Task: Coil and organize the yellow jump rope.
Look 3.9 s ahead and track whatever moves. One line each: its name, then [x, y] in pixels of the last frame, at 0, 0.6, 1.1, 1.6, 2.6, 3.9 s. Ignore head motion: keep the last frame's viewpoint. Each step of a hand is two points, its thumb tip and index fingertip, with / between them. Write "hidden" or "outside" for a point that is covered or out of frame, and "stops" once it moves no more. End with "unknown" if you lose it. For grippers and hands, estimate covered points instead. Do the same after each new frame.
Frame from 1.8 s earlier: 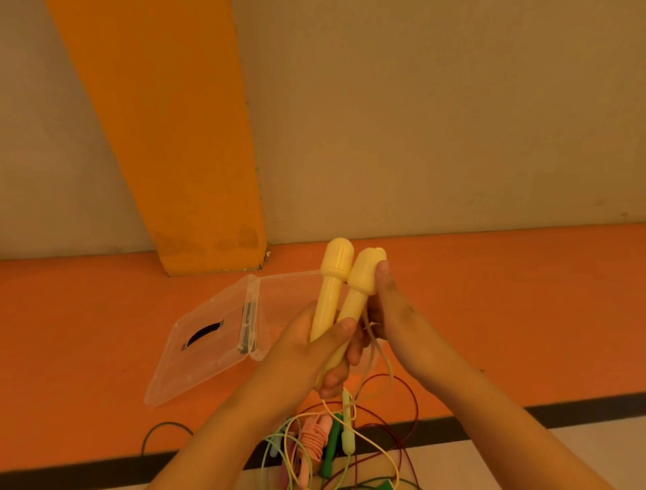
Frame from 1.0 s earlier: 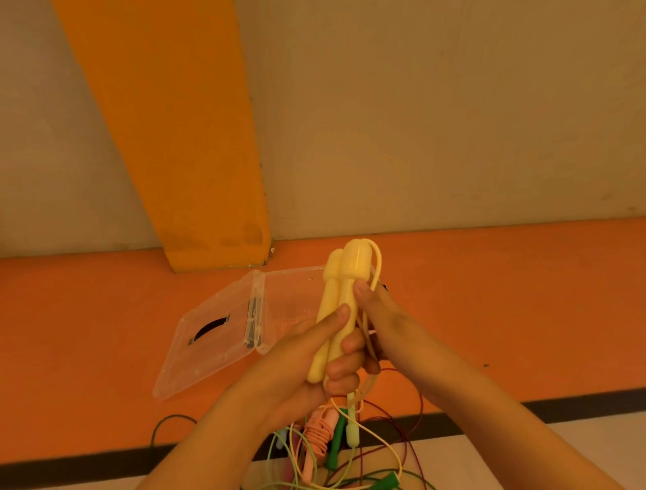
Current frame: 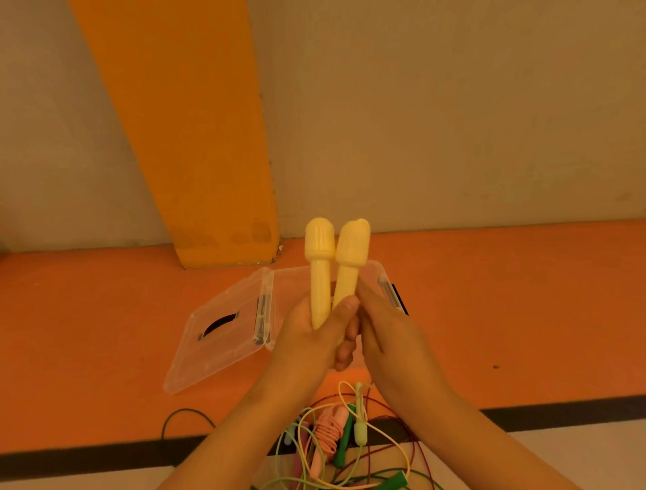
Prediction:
yellow jump rope: [334, 278] [333, 294] [297, 298] [346, 348] [361, 358] [347, 300]
left hand: [352, 296]/[353, 310] [358, 318]/[356, 323] [318, 321]/[311, 323] [366, 386]/[360, 368] [364, 374]/[355, 379] [350, 320]/[353, 328]
right hand: [353, 313]/[330, 276] [346, 321]/[346, 329] [351, 325]/[348, 329] [350, 328]/[352, 317] [345, 353]/[344, 329] [351, 328]/[348, 306]

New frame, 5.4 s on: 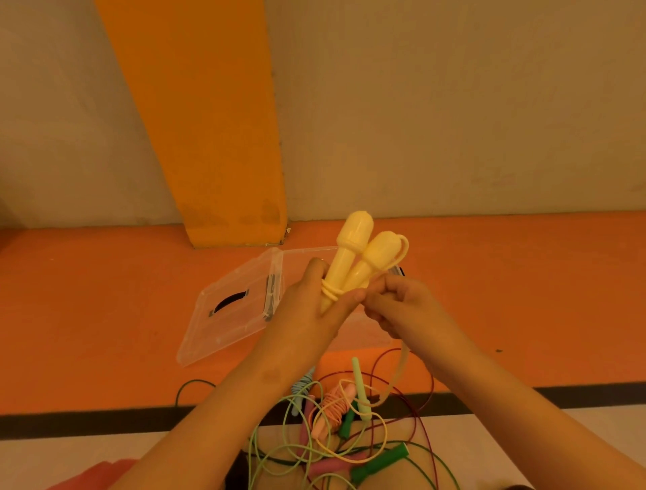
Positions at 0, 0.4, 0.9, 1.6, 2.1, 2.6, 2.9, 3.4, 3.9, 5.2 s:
yellow jump rope: [352, 269] [353, 270] [339, 262] [358, 312] [363, 326] [370, 329] [367, 292] [341, 247] [333, 256] [368, 349]
left hand: [363, 288]/[344, 284] [359, 295]/[361, 274] [343, 277]/[338, 282] [366, 322]/[363, 320] [367, 334]/[358, 337] [366, 339]/[368, 339] [363, 306]/[363, 309] [338, 251]/[343, 246] [334, 264]/[330, 268] [365, 362]/[358, 360]
right hand: [357, 292]/[365, 305] [359, 286]/[374, 301] [346, 328]/[361, 328] [361, 303]/[364, 291] [353, 302]/[356, 293] [360, 305]/[359, 289] [389, 268]/[372, 246] [361, 278]/[360, 281] [367, 299]/[376, 308] [375, 318]/[382, 294]

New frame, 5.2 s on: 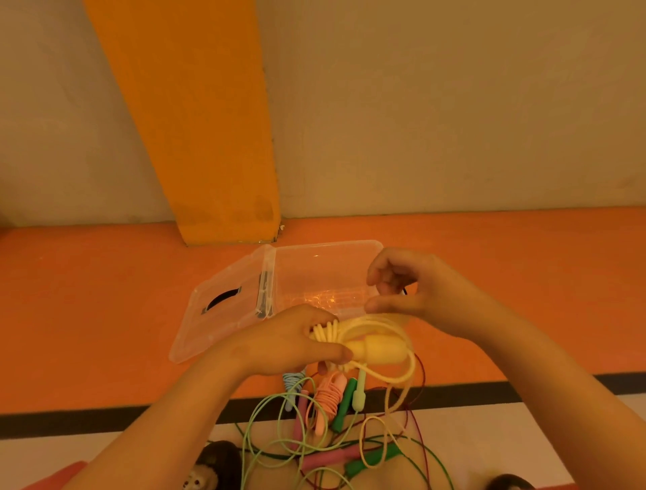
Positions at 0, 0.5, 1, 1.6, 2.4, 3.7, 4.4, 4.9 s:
yellow jump rope: [355, 341] [353, 330] [358, 305] [346, 254] [349, 253] [353, 345] [345, 291] [353, 281]
left hand: [352, 354]/[346, 353] [347, 345]/[340, 345] [352, 325]/[353, 322] [348, 272]/[343, 247] [360, 272]/[347, 255] [358, 350]/[365, 329] [345, 306]/[349, 286] [345, 288]/[360, 268]
right hand: [361, 311]/[368, 287] [374, 303]/[364, 292] [370, 289]/[362, 258] [351, 284]/[345, 283] [351, 270]/[359, 296] [336, 322]/[343, 304] [361, 314]/[363, 240] [339, 328]/[333, 267]

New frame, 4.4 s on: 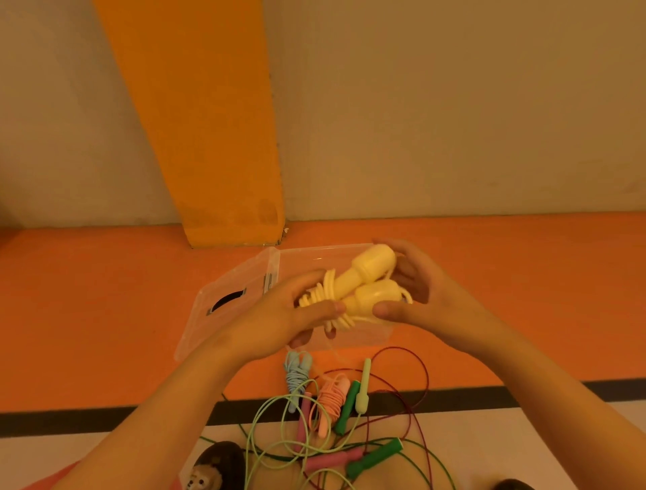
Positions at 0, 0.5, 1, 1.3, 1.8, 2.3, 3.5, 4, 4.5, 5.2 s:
yellow jump rope: [351, 293] [359, 282] [353, 265] [346, 250] [338, 279] [352, 324] [352, 297] [355, 297] [348, 280] [311, 269]
left hand: [351, 307]/[354, 288] [352, 289]/[365, 270] [350, 268]/[348, 271] [341, 257]/[344, 247] [340, 293]/[338, 279] [365, 346]/[354, 321] [354, 286]/[363, 309] [358, 285]/[373, 303] [354, 271]/[352, 301] [316, 264]/[306, 269]
right hand: [367, 315]/[369, 243] [345, 328]/[339, 269] [345, 298]/[341, 286] [342, 279]/[345, 283] [361, 282]/[361, 281] [344, 305]/[347, 303] [397, 283]/[354, 241] [335, 348]/[332, 278] [328, 317]/[341, 286] [349, 299]/[342, 299]

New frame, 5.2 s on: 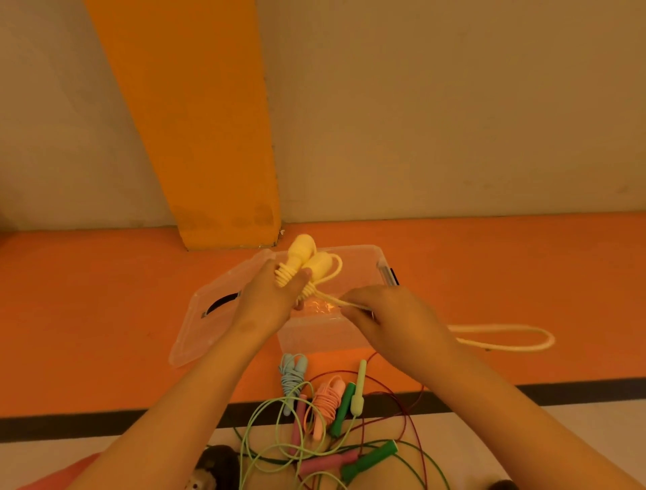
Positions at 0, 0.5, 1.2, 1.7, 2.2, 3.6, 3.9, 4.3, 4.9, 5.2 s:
yellow jump rope: [302, 272] [357, 335] [340, 293] [343, 297] [351, 317] [340, 301] [327, 290] [314, 286] [337, 326] [362, 356]
left hand: [308, 266]/[298, 272] [373, 337]/[366, 331] [332, 282]/[345, 298] [338, 280]/[338, 306] [351, 286]/[354, 329] [358, 288]/[357, 278] [344, 275]/[332, 264] [330, 270]/[323, 262] [361, 313]/[356, 316] [386, 345]/[394, 349]
right hand: [340, 301]/[332, 301] [354, 308]/[351, 306] [371, 274]/[343, 264] [366, 314]/[346, 259] [348, 339]/[337, 278] [357, 290]/[347, 284] [351, 291]/[354, 300] [372, 289]/[378, 284] [382, 268]/[360, 264] [373, 267]/[364, 256]

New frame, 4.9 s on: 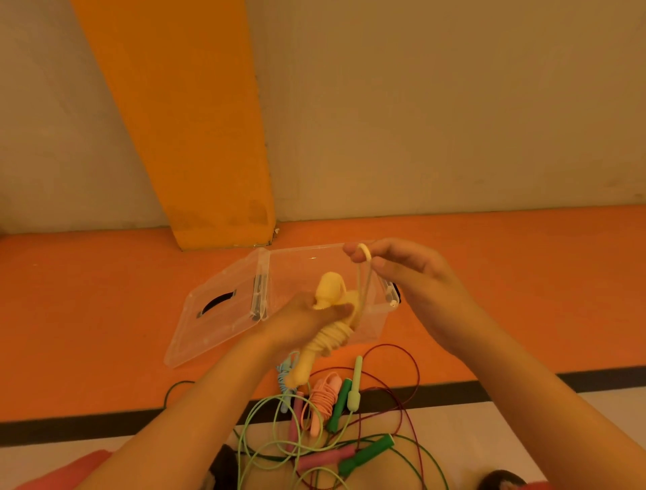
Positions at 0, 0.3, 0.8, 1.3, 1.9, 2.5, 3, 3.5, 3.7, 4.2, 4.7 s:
yellow jump rope: [330, 321] [354, 350] [360, 346] [369, 330] [321, 295] [321, 296] [326, 298] [328, 291] [330, 294] [332, 288] [330, 274]
left hand: [354, 308]/[349, 312] [378, 339]/[387, 342] [393, 365]/[392, 331] [396, 354]/[368, 294] [357, 291]/[348, 280] [349, 298]/[345, 286] [353, 311]/[346, 280] [356, 292]/[348, 272] [361, 293]/[351, 275] [360, 283]/[348, 264] [360, 285]/[340, 254]
right hand: [372, 262]/[351, 260] [364, 262]/[355, 251] [342, 273]/[342, 263] [362, 253]/[363, 247] [370, 257]/[388, 254] [342, 281]/[342, 265] [344, 279]/[350, 263] [352, 271]/[375, 259] [349, 274]/[369, 264] [349, 266]/[360, 257] [353, 267]/[366, 270]

